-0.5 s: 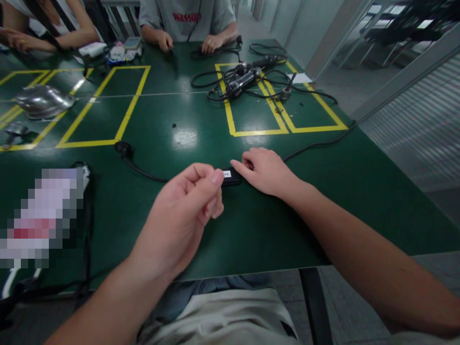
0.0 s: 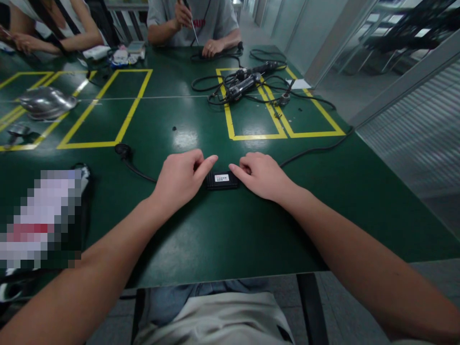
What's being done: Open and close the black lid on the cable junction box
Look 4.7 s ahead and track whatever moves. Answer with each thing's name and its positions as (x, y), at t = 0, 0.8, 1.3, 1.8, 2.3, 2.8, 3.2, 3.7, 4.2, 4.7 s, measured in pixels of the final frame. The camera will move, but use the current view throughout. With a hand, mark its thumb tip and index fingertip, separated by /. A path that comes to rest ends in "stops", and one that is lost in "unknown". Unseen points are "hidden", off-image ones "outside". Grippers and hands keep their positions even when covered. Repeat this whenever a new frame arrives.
black junction box lid with white label: (221, 178) (208, 164) (208, 165) (208, 165) (208, 166) (221, 180) stops
left hand: (214, 159)/(199, 173) (204, 170)/(203, 159) (202, 171)/(191, 186) (206, 168)/(191, 189) (204, 170)/(207, 158) (216, 187)/(224, 174) (218, 189)/(225, 175) (217, 190)/(224, 175) (217, 190)/(222, 175) (217, 190)/(219, 182)

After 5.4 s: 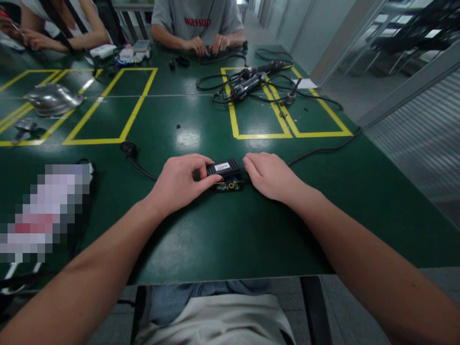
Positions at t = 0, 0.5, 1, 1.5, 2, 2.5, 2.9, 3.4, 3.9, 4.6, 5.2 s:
black junction box lid with white label: (222, 168) (215, 166) (215, 166) (216, 166) (229, 179) (228, 181) (228, 180) (228, 180) (210, 162) stops
left hand: (216, 177)/(197, 185) (209, 168)/(197, 181) (211, 169)/(194, 188) (207, 171)/(208, 146) (223, 188)/(228, 176) (221, 190)/(227, 177) (221, 189)/(228, 177) (221, 191)/(227, 178) (205, 169)/(203, 154) (210, 166)/(195, 187) (208, 171)/(211, 162)
right hand: (242, 161)/(243, 173) (235, 167)/(250, 182) (235, 167)/(255, 182) (237, 166)/(252, 181) (242, 167)/(245, 168) (240, 160)/(242, 169) (240, 156)/(243, 177) (228, 172)/(245, 182) (240, 163)/(249, 181) (235, 165)/(248, 183) (235, 165)/(245, 180)

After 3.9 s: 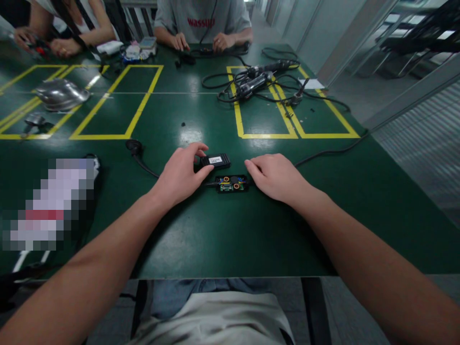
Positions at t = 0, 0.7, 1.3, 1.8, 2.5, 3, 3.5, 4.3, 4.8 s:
black junction box lid with white label: (215, 160) (215, 162) (216, 163) (231, 178) (235, 179) (232, 165) (220, 162) (220, 162) (230, 168)
left hand: (209, 167)/(208, 153) (214, 164)/(199, 185) (213, 169)/(215, 161) (227, 186)/(235, 178) (230, 186)/(238, 175) (223, 170)/(225, 165) (212, 167)/(199, 180) (213, 169)/(205, 170) (223, 175)/(232, 154)

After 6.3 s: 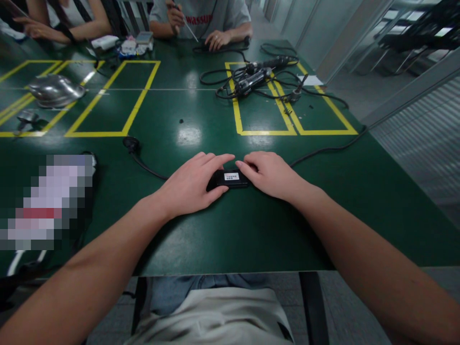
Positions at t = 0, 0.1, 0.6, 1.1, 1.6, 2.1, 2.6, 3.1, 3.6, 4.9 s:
black junction box lid with white label: (231, 176) (231, 176) (212, 158) (211, 158) (212, 158) (229, 167) (233, 177) (225, 162) (223, 166) (221, 162)
left hand: (224, 186)/(233, 160) (224, 186)/(234, 160) (206, 164)/(208, 151) (214, 169)/(203, 182) (210, 163)/(209, 157) (224, 175)/(230, 165) (228, 187)/(234, 177) (220, 168)/(224, 163) (217, 166)/(206, 181) (216, 167)/(217, 153)
right hand: (235, 165)/(246, 177) (236, 163)/(244, 177) (243, 158)/(256, 178) (238, 163)/(256, 180) (238, 160)/(252, 178) (245, 143)/(250, 162) (235, 166)/(247, 174) (243, 152)/(250, 175) (238, 165)/(258, 181) (238, 162)/(249, 178)

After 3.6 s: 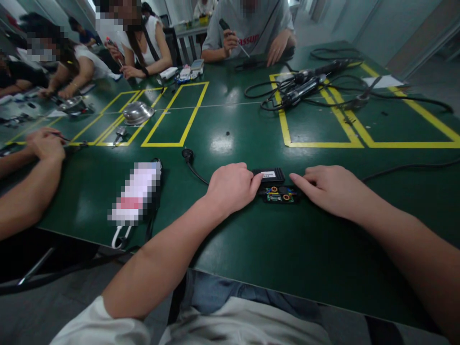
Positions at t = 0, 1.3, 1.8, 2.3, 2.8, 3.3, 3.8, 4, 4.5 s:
black junction box lid with white label: (268, 175) (266, 171) (284, 175) (281, 187) (259, 167) stops
left hand: (261, 175)/(248, 188) (260, 175)/(261, 161) (276, 182)/(283, 170) (276, 198)/(281, 189) (253, 174)/(255, 166) (261, 180)/(245, 188) (263, 179)/(249, 188) (265, 179)/(249, 190) (260, 176)/(251, 178)
right hand: (285, 175)/(308, 195) (284, 172)/(295, 189) (295, 161)/(297, 182) (288, 167)/(296, 183) (289, 168)/(298, 189) (283, 173)/(294, 190) (285, 172)/(299, 191) (284, 172)/(297, 191) (286, 171)/(300, 188)

